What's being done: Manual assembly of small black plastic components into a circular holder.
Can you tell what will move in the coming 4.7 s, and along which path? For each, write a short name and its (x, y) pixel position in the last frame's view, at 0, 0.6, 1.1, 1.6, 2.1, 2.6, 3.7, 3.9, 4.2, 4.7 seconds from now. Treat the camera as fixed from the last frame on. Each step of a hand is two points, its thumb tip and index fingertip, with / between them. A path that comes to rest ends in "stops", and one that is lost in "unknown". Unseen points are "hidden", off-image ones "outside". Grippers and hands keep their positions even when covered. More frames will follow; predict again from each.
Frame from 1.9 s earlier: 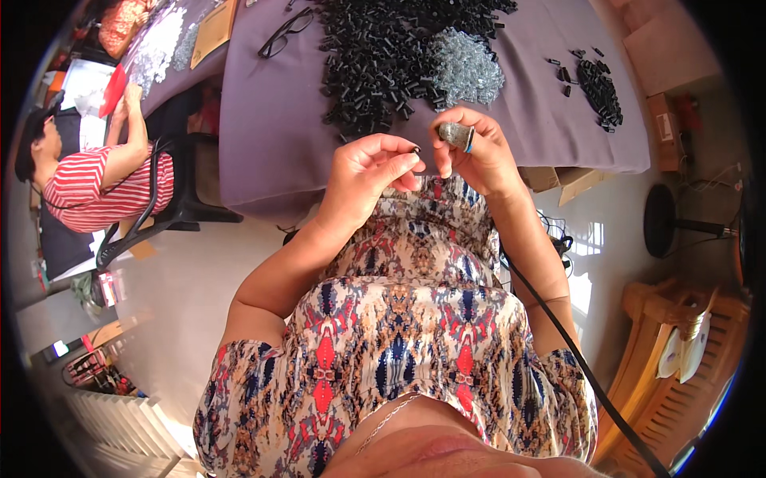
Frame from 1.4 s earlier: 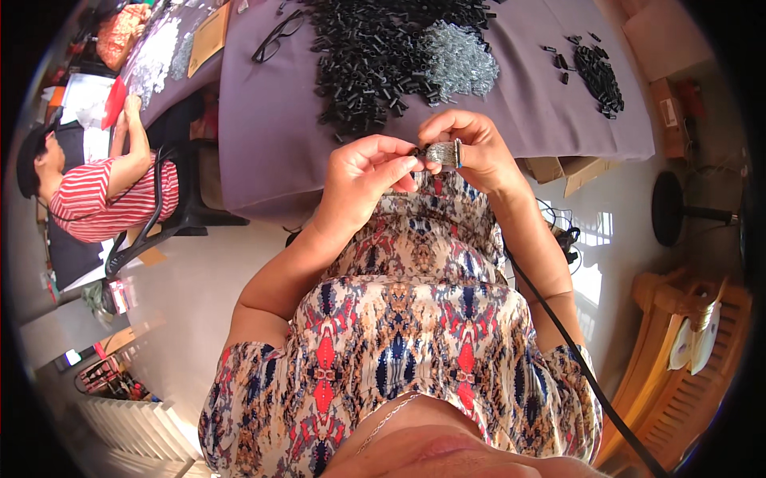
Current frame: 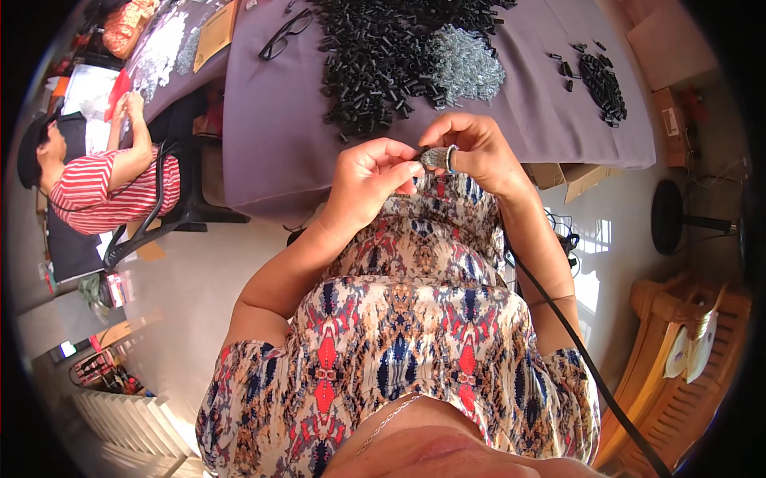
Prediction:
small black plastic connector: (420, 153) (415, 153) (420, 156) (415, 158) (415, 158) (412, 162) (403, 166) (405, 168) stops
left hand: (414, 164)/(417, 157) (413, 163)/(418, 157) (413, 162)/(418, 154) (410, 163)/(415, 155) (410, 165)/(415, 157) (413, 169)/(417, 160) (390, 153)/(414, 156) (390, 157)/(412, 160) (390, 161)/(413, 164) (390, 169)/(413, 164)
right hand: (440, 159)/(424, 142) (433, 160)/(423, 147) (446, 159)/(429, 143) (442, 163)/(427, 148) (440, 164)/(424, 149) (431, 167)/(421, 159) (417, 178)/(395, 144) (419, 179)/(395, 144) (419, 182)/(396, 147) (420, 190)/(397, 149)

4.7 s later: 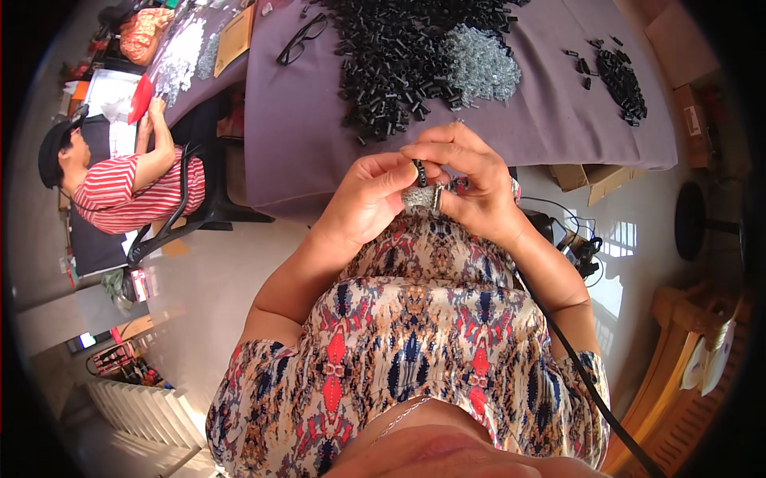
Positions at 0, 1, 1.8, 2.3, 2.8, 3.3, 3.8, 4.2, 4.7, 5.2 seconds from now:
small black plastic connector: (420, 173) (420, 175) (416, 182) (421, 190) (422, 190) (494, 101) (575, 51) stops
left hand: (405, 168)/(429, 164) (409, 174)/(425, 168) (402, 173)/(420, 173) (403, 182)/(425, 181) (406, 184)/(429, 182) (403, 146)/(421, 150) (451, 135)/(445, 128) (435, 131)/(430, 127) (425, 118)/(425, 109) (435, 125)/(439, 116)
right hand: (437, 190)/(411, 149) (440, 194)/(414, 153) (436, 194)/(413, 163) (438, 202)/(416, 172) (436, 203)/(416, 173) (511, 120)/(492, 92) (552, 88)/(542, 64) (473, 132)/(459, 122) (472, 137)/(458, 125) (465, 132)/(463, 123)

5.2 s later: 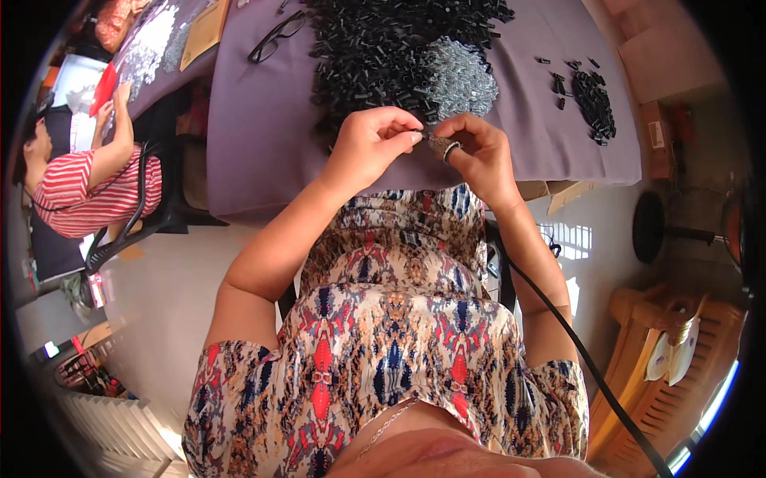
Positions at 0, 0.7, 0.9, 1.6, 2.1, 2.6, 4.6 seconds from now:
small black plastic connector: (423, 133) (414, 150) (410, 163) (401, 159) (403, 161) stops
left hand: (413, 137)/(416, 128) (407, 155)/(410, 144) (404, 168)/(408, 158) (396, 166)/(400, 159) (400, 166)/(403, 161) (403, 167)/(407, 160) (406, 169)/(410, 162)
right hand: (441, 145)/(440, 136) (441, 161)/(433, 147) (436, 173)/(425, 156) (450, 162)/(434, 146) (483, 122)/(475, 111) (478, 122)/(463, 105) (433, 111)/(422, 101)

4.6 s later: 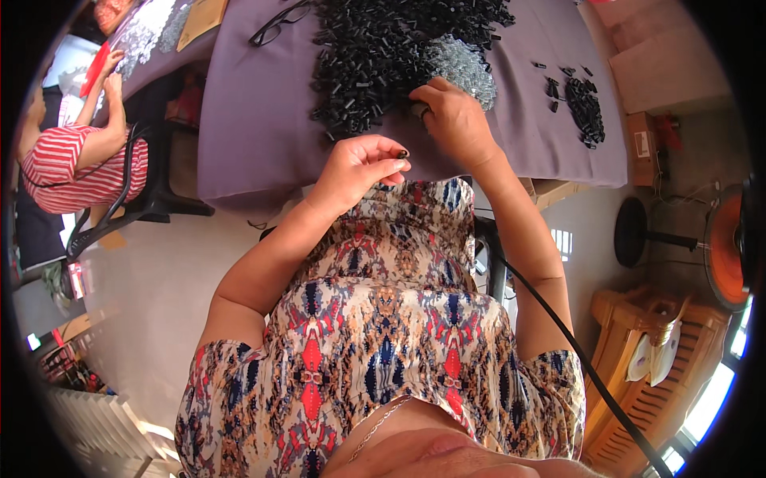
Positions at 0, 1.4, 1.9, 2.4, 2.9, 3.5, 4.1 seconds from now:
small black plastic connector: (402, 155) (409, 182) (409, 167) (422, 155) (414, 157) (403, 154) (403, 146)
left hand: (401, 161)/(405, 155) (406, 187)/(413, 181) (408, 177)/(413, 170) (412, 163)/(418, 157) (406, 166)/(408, 158) (399, 159)/(402, 156) (393, 146)/(401, 143)
right hand: (431, 105)/(421, 94) (448, 128)/(436, 111) (454, 134)/(437, 117) (459, 157)/(437, 137) (456, 164)/(426, 147) (438, 166)/(409, 151) (415, 167)/(398, 133)

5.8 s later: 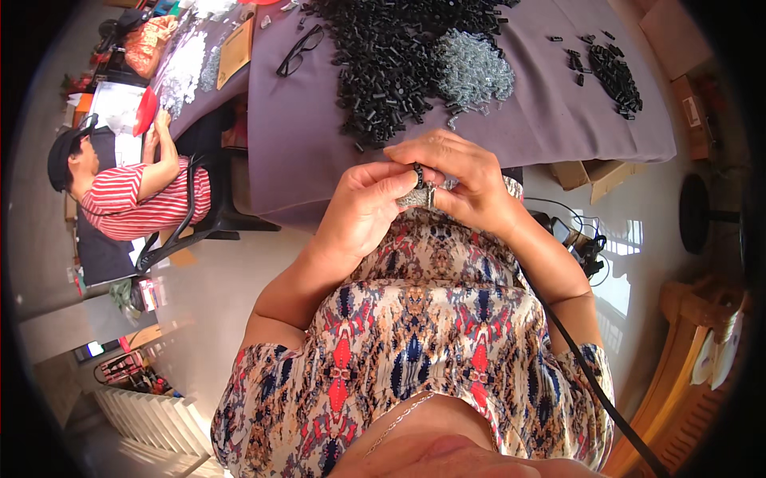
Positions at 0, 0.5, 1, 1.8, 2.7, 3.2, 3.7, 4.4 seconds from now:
small black plastic connector: (419, 176) (418, 167) (563, 62) hidden hidden hidden hidden hidden
small black plastic connector: hidden hidden hidden (422, 127) (434, 144) (442, 151) (447, 153) (446, 174)
left hand: (405, 176)/(425, 174) (400, 163)/(418, 158) (409, 139)/(416, 126) (421, 133)/(418, 125) (427, 147)/(433, 139) (434, 157)/(441, 137) (442, 158)/(446, 147) (440, 178)/(447, 168)
right hand: (428, 188)/(402, 151) (415, 182)/(404, 153) (556, 75)/(552, 51) (514, 124)/(498, 114) (520, 122)/(509, 109) (522, 123)/(512, 112) (477, 155)/(453, 141) (463, 170)/(449, 141)

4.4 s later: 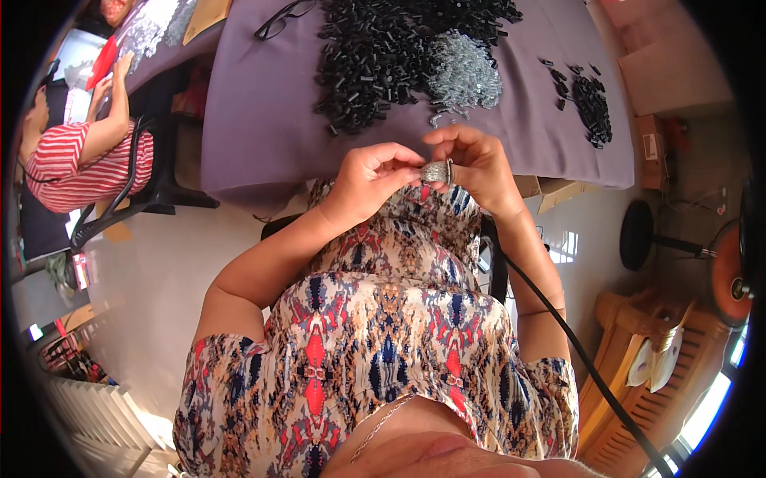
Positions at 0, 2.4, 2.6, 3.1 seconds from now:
small black plastic connector: (420, 170) hidden (396, 146) hidden
right hand: (437, 168)/(429, 138) (438, 87)/(423, 78) (416, 89)/(403, 80) (444, 81)/(435, 76)

